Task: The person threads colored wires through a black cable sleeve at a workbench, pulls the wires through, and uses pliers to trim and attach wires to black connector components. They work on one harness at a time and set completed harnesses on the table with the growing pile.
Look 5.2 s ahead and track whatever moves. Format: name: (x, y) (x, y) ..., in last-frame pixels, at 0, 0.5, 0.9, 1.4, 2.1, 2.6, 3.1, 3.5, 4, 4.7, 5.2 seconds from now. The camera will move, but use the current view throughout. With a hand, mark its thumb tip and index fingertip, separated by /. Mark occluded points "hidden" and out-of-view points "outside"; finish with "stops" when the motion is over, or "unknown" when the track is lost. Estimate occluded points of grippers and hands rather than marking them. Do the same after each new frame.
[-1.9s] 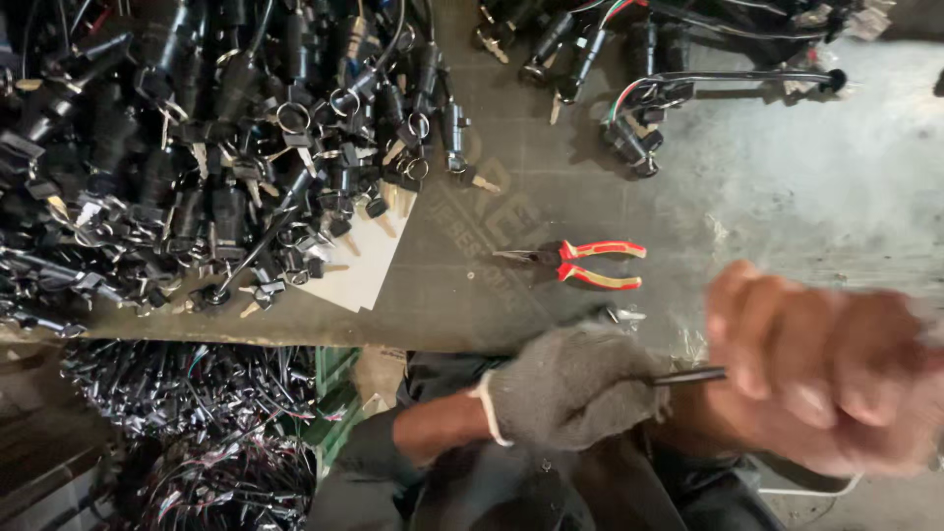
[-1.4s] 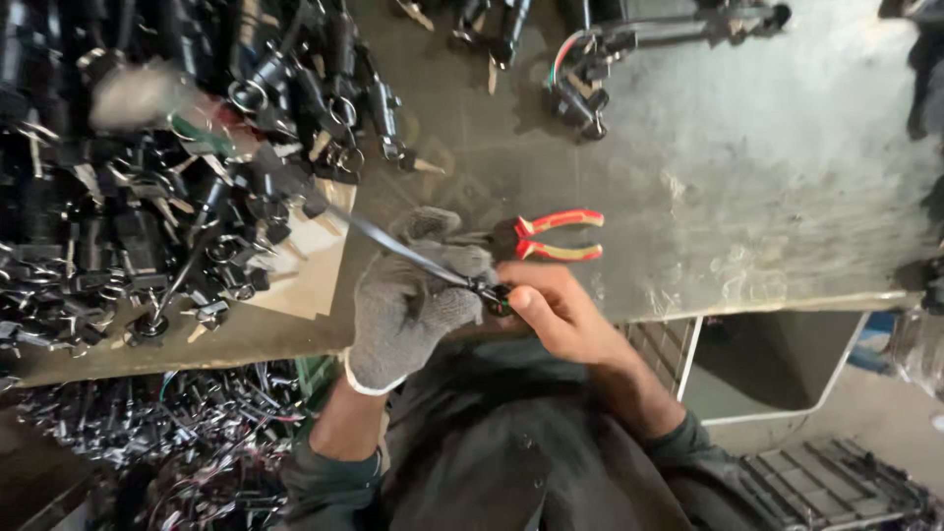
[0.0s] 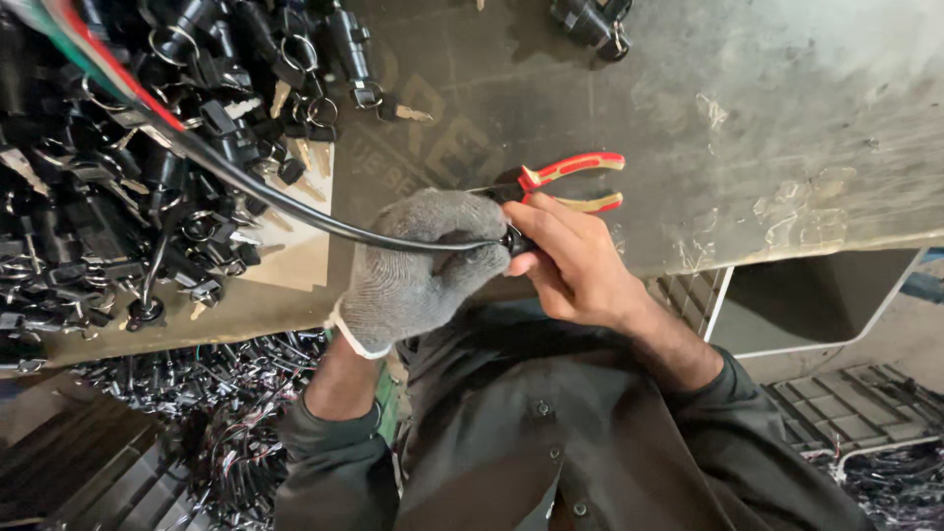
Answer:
red and yellow needle-nose pliers: (537, 183) (537, 183) (537, 183) (537, 183) (547, 235) (534, 223) (541, 224) (533, 233) (525, 194) (553, 154) (553, 154)
black ignition switch with sleeved wire harness: (479, 245) (491, 237) (502, 273) (433, 184) (489, 276) (479, 248) (499, 221) (492, 248) (427, 224) hidden hidden
black ignition switch with sleeved wire harness: (584, 21) (584, 21) (584, 21) (584, 21) (584, 21) (584, 21) (584, 21) (584, 21) (584, 21) (537, 227) (456, 241)
left hand: (502, 258)/(487, 225) (523, 281)/(534, 215) (528, 286)/(530, 269) (430, 213)/(453, 170) (463, 282)/(473, 199) (509, 284)/(453, 195) (477, 229)/(459, 192) (505, 296)/(492, 196) (464, 235)/(410, 147) (531, 264)/(521, 189) (434, 234)/(448, 248)
right hand: (502, 258)/(504, 210) (519, 253)/(499, 231) (539, 307)/(487, 251) (504, 265)/(547, 155) (503, 226)/(538, 190) (501, 215)/(522, 194) (538, 227)/(552, 207) (485, 223)/(529, 209) (514, 204)/(524, 152) (634, 151)/(626, 155) (516, 277)/(520, 213)

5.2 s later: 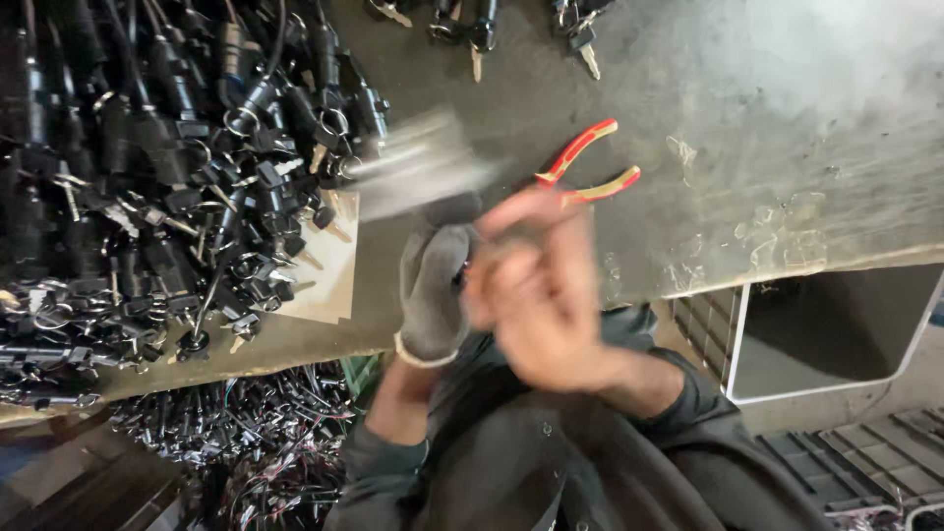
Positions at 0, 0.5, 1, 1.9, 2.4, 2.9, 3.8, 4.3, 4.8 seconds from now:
black ignition switch with sleeved wire harness: (475, 265) (465, 286) (656, 401) (484, 268) (496, 256) (480, 272) (481, 220) (465, 249) (479, 236)
left hand: (456, 267)/(470, 278) (433, 300)/(454, 263) (635, 413)/(644, 383) (507, 286)/(477, 256) (497, 259)/(480, 234) (500, 284)/(476, 250) (483, 253)/(462, 202) (485, 260)/(453, 235) (489, 245)/(458, 214)
right hand: (522, 274)/(522, 223) (486, 295)/(491, 282) (810, 344)/(764, 407) (522, 277)/(510, 237) (520, 280)/(516, 235) (499, 278)/(494, 235) (501, 243)/(489, 217) (503, 257)/(482, 212) (503, 258)/(494, 247)

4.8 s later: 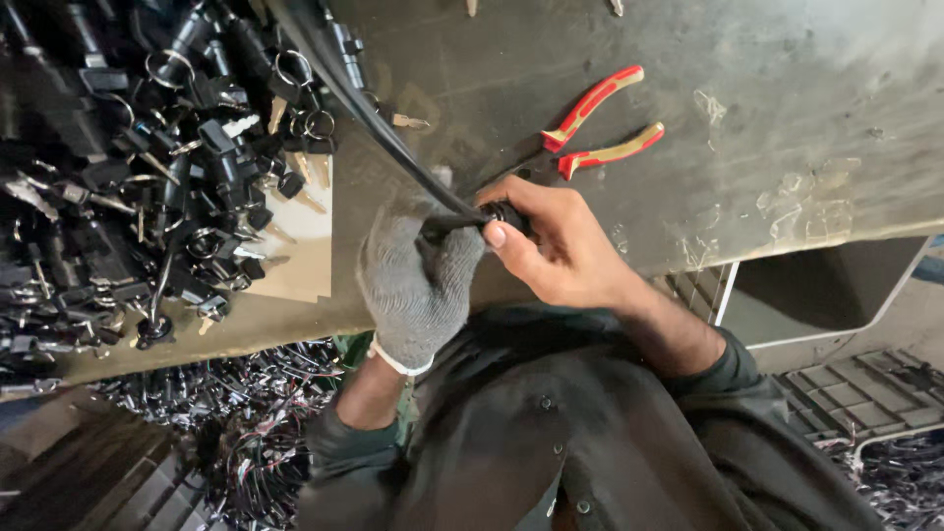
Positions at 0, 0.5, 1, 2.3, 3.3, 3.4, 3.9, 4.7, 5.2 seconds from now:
red and yellow needle-nose pliers: (562, 150) (562, 150) (562, 150) (544, 221) (530, 236) (529, 235) (531, 232) (557, 246) (557, 168)
black ignition switch with sleeved wire harness: (472, 215) (482, 292) (511, 195) (492, 274) (487, 234) (498, 243) (502, 240) (525, 284) hidden
left hand: (484, 226)/(448, 190) (501, 325)/(506, 278) (504, 240)/(513, 218) (497, 303)/(487, 201) (495, 268)/(458, 195) (510, 297)/(482, 199) (500, 292)/(469, 196) (521, 337)/(532, 229) unknown
right hand: (499, 238)/(488, 223) (515, 297)/(521, 294) (543, 219)/(535, 171) (508, 221)/(532, 191) (502, 239)/(519, 206) (489, 232)/(519, 208) (503, 250)/(522, 213) (494, 235)/(542, 215) unknown

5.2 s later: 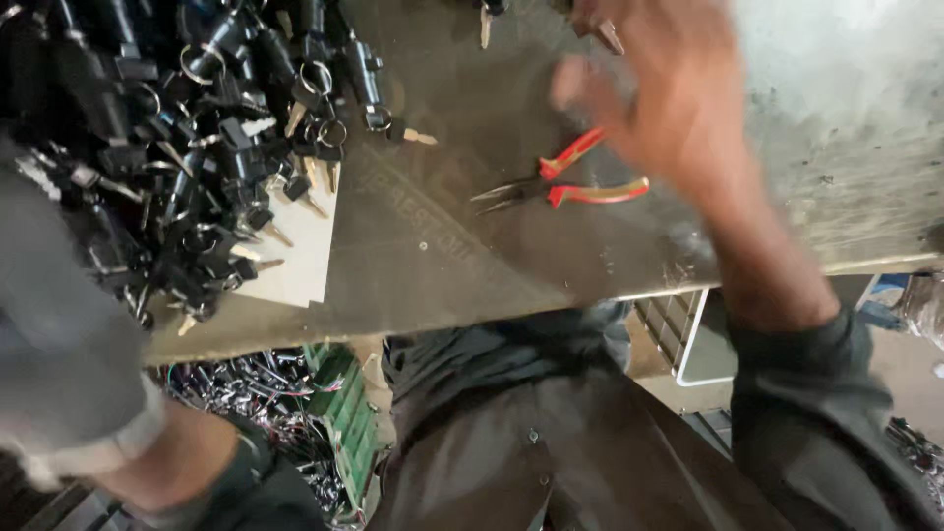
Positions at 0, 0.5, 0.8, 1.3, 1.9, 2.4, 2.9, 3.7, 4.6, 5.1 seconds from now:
black ignition switch with sleeved wire harness: hidden hidden (576, 229) (502, 368) (667, 415) (488, 257) (491, 267) (502, 241) (515, 240) (472, 228)

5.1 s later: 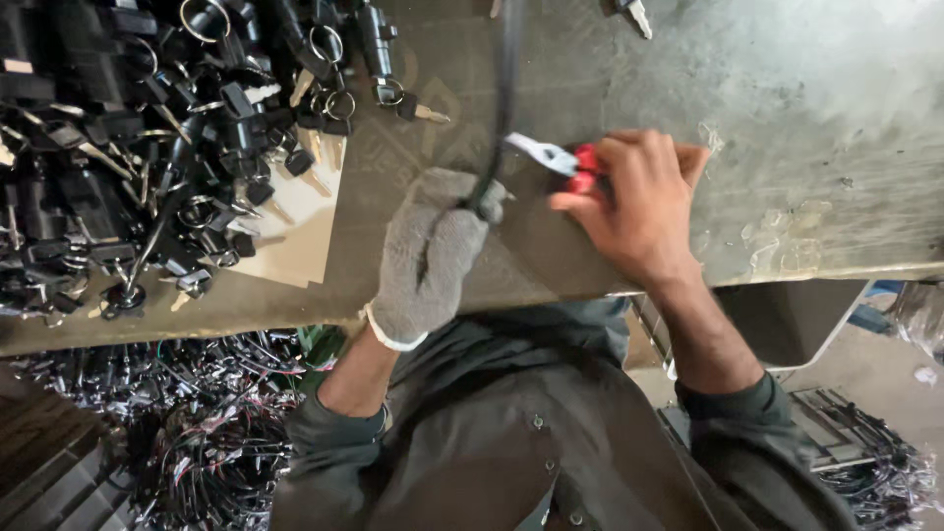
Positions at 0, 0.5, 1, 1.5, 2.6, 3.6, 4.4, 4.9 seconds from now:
red and yellow needle-nose pliers: (578, 167) (555, 236) (549, 236) (549, 243) (557, 236) (578, 148) stops
black ignition switch with sleeved wire harness: (481, 195) (512, 269) (499, 257) (508, 242) (524, 265) (333, 207) stops
black ignition switch with sleeved wire harness: hidden hidden hidden hidden hidden (495, 89) (474, 334) (554, 292)
left hand: (465, 211)/(486, 193) (498, 267)/(504, 187) (531, 271)/(489, 193) (496, 246)/(489, 196) (515, 289)/(518, 197) (499, 212)/(440, 107) (406, 249)/(448, 249) (629, 416)/(646, 353)
right hand: (554, 207)/(597, 149) (509, 216)/(556, 203) (513, 224)/(540, 205) (530, 255)/(552, 223) (539, 215)/(553, 189) (706, 11)/(703, 15) (488, 352)/(495, 317) (622, 364)/(676, 319)

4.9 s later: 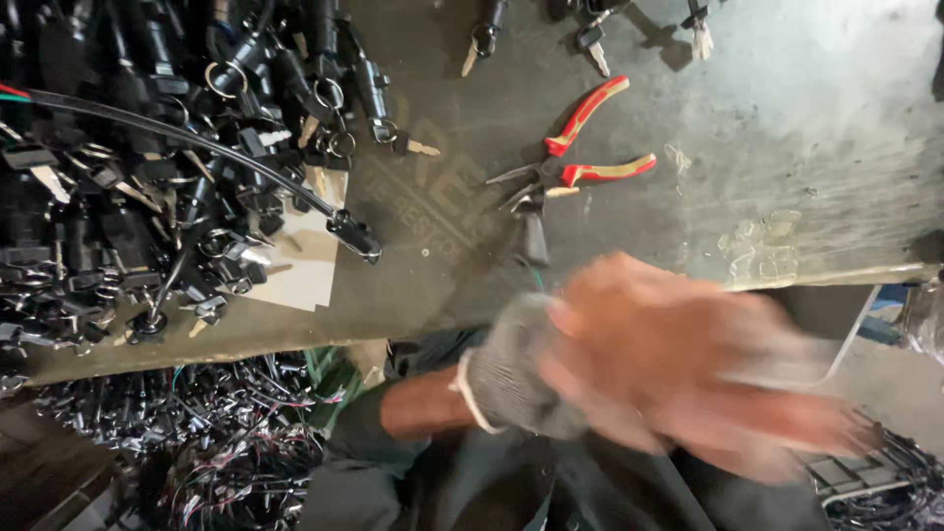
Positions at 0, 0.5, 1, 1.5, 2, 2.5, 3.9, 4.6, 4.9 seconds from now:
red and yellow needle-nose pliers: (563, 161) (563, 161) (563, 161) (563, 161) (563, 161) (563, 161) (541, 257) (537, 267) (536, 264)
black ignition switch with sleeved wire harness: (534, 265) (483, 227) (493, 261) (504, 232) (507, 309) (445, 198) (498, 275) (510, 261) (527, 292)
left hand: (615, 386)/(627, 326) (475, 262)/(503, 240) (504, 277)/(467, 224) (514, 259)/(488, 202) (526, 316)/(535, 288) (448, 223)/(464, 200) (523, 298)/(477, 222) (510, 281)/(480, 219) (516, 324)/(529, 245)
right hand: (590, 311)/(633, 267) (578, 184)/(562, 141) (522, 258)/(513, 226) (523, 258)/(507, 254) (528, 317)/(483, 293) (484, 276)/(511, 168) (503, 250)/(526, 226) (500, 257)/(528, 237) (492, 263)/(529, 241)

